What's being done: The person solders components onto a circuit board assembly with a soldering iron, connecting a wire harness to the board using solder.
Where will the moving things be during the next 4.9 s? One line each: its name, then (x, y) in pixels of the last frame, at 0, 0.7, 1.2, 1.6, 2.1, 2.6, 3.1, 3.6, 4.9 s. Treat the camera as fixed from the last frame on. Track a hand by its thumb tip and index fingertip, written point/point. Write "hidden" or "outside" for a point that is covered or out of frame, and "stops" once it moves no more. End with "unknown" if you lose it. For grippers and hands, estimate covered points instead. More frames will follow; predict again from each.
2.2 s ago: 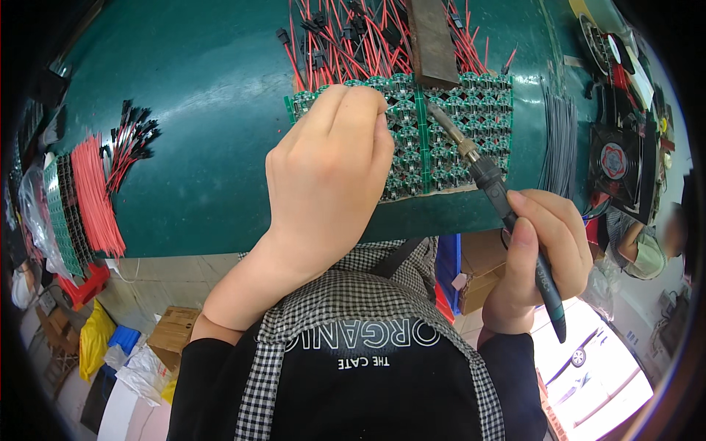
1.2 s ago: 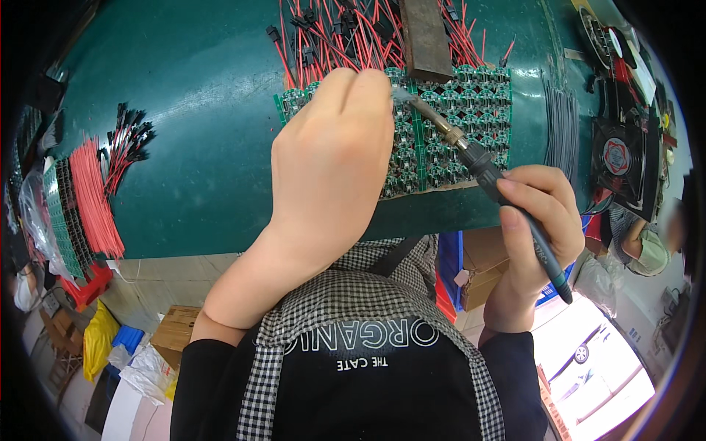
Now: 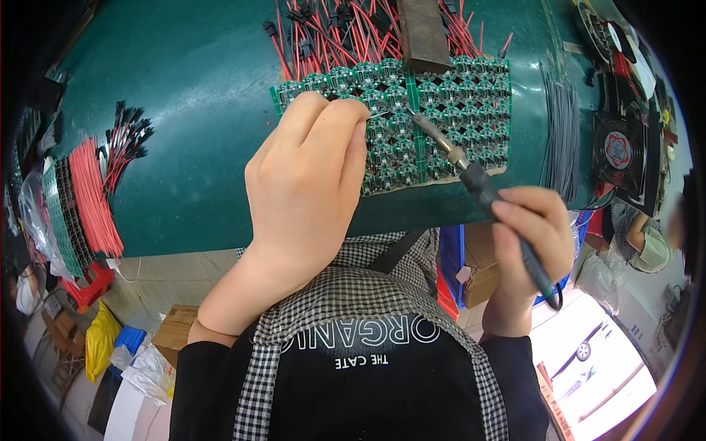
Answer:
soldering iron with dark handle: (482, 189) (447, 203) (441, 207) (450, 206) (458, 198) (450, 200) (464, 222) (450, 221) (468, 218)
thin silver solder wire: (378, 115) (364, 120) (358, 122) (352, 123) (375, 116) (378, 129) (380, 141) hidden (375, 145)
left hand: (350, 127)/(354, 119) (346, 134)/(346, 125) (357, 138)/(349, 137) (340, 136)/(336, 128) (356, 134)/(357, 123) (360, 134)/(357, 130) (360, 153)/(364, 145) (360, 156)/(357, 152) (356, 164)/(357, 158)
right hand: (486, 229)/(497, 206) (454, 243)/(464, 217) (452, 251)/(443, 237) (456, 249)/(465, 233) (469, 237)/(478, 217) (452, 242)/(462, 220) (478, 256)/(487, 233) (459, 256)/(465, 242) (484, 249)/(486, 230)

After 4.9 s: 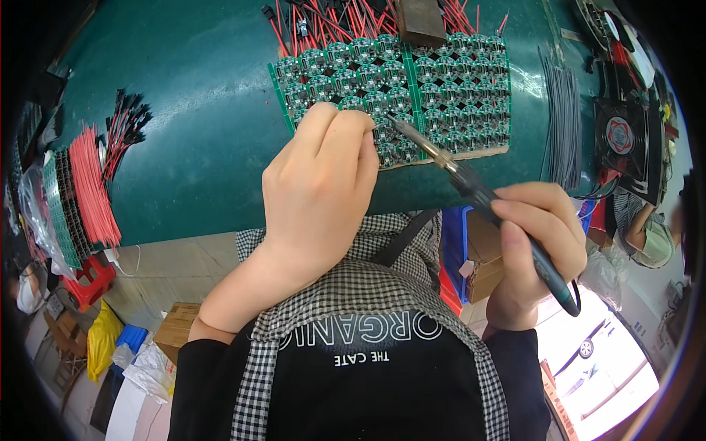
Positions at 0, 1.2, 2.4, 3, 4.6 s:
soldering iron with dark handle: (475, 192) (458, 216) (489, 211) (470, 192) (481, 198)
thin silver solder wire: (379, 120) hidden (397, 124) hidden (405, 129)
left hand: (360, 141)/(361, 133) (376, 151)/(374, 147) (376, 139)/(376, 132) (392, 121)/(391, 117) (387, 143)/(387, 136)
right hand: (493, 225)/(495, 203) (465, 250)/(475, 231) (499, 244)/(510, 227) (475, 222)/(486, 205) (487, 231)/(501, 210)

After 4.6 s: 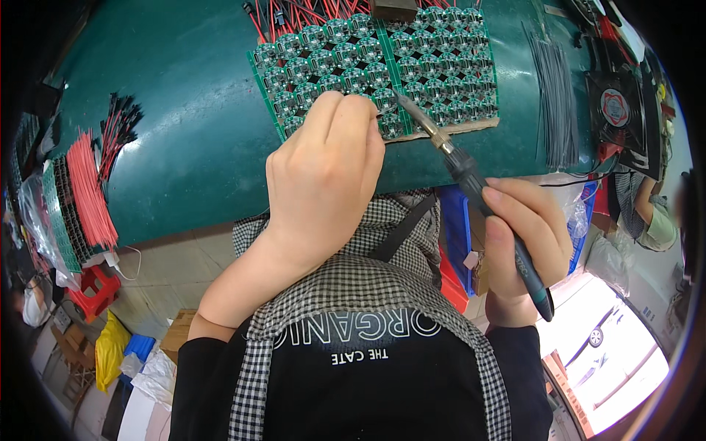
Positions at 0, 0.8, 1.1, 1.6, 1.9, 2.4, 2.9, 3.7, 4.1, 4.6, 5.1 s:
soldering iron with dark handle: (469, 178) (464, 195) (453, 196) (444, 202) (477, 215) (462, 211) (449, 217) (457, 216) (451, 212) (450, 216) (440, 220)
thin silver solder wire: (384, 112) (385, 111) (387, 119) (389, 130) (391, 137) (399, 138) (393, 139) (381, 142) stops
left hand: (367, 128)/(365, 121) (370, 124)/(363, 122) (373, 125)/(367, 126) (380, 122)/(383, 116) (373, 147)/(372, 141) (378, 148)/(377, 147) (386, 152)/(387, 146) (364, 152)/(363, 147) (368, 154)/(363, 157) stops
right hand: (479, 213)/(491, 189) (483, 230)/(492, 209) (461, 230)/(473, 211) (442, 242)/(441, 226) (483, 258)/(494, 230) (481, 249)/(486, 227) (445, 254)/(449, 242) (475, 256)/(480, 231) (455, 247)/(463, 233) (455, 261)/(470, 235) (441, 258)/(449, 242)

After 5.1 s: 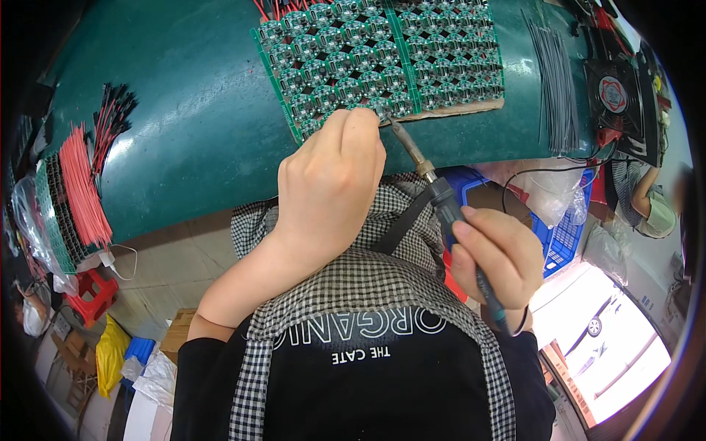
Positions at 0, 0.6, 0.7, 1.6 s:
soldering iron with dark handle: (446, 203) (449, 202) (450, 197) (474, 191)
thin silver solder wire: (385, 123) (382, 124) (377, 124) (397, 114)
right hand: (448, 243)/(456, 225) (440, 245)/(454, 225) (449, 247)/(463, 221) (489, 225)/(496, 206)

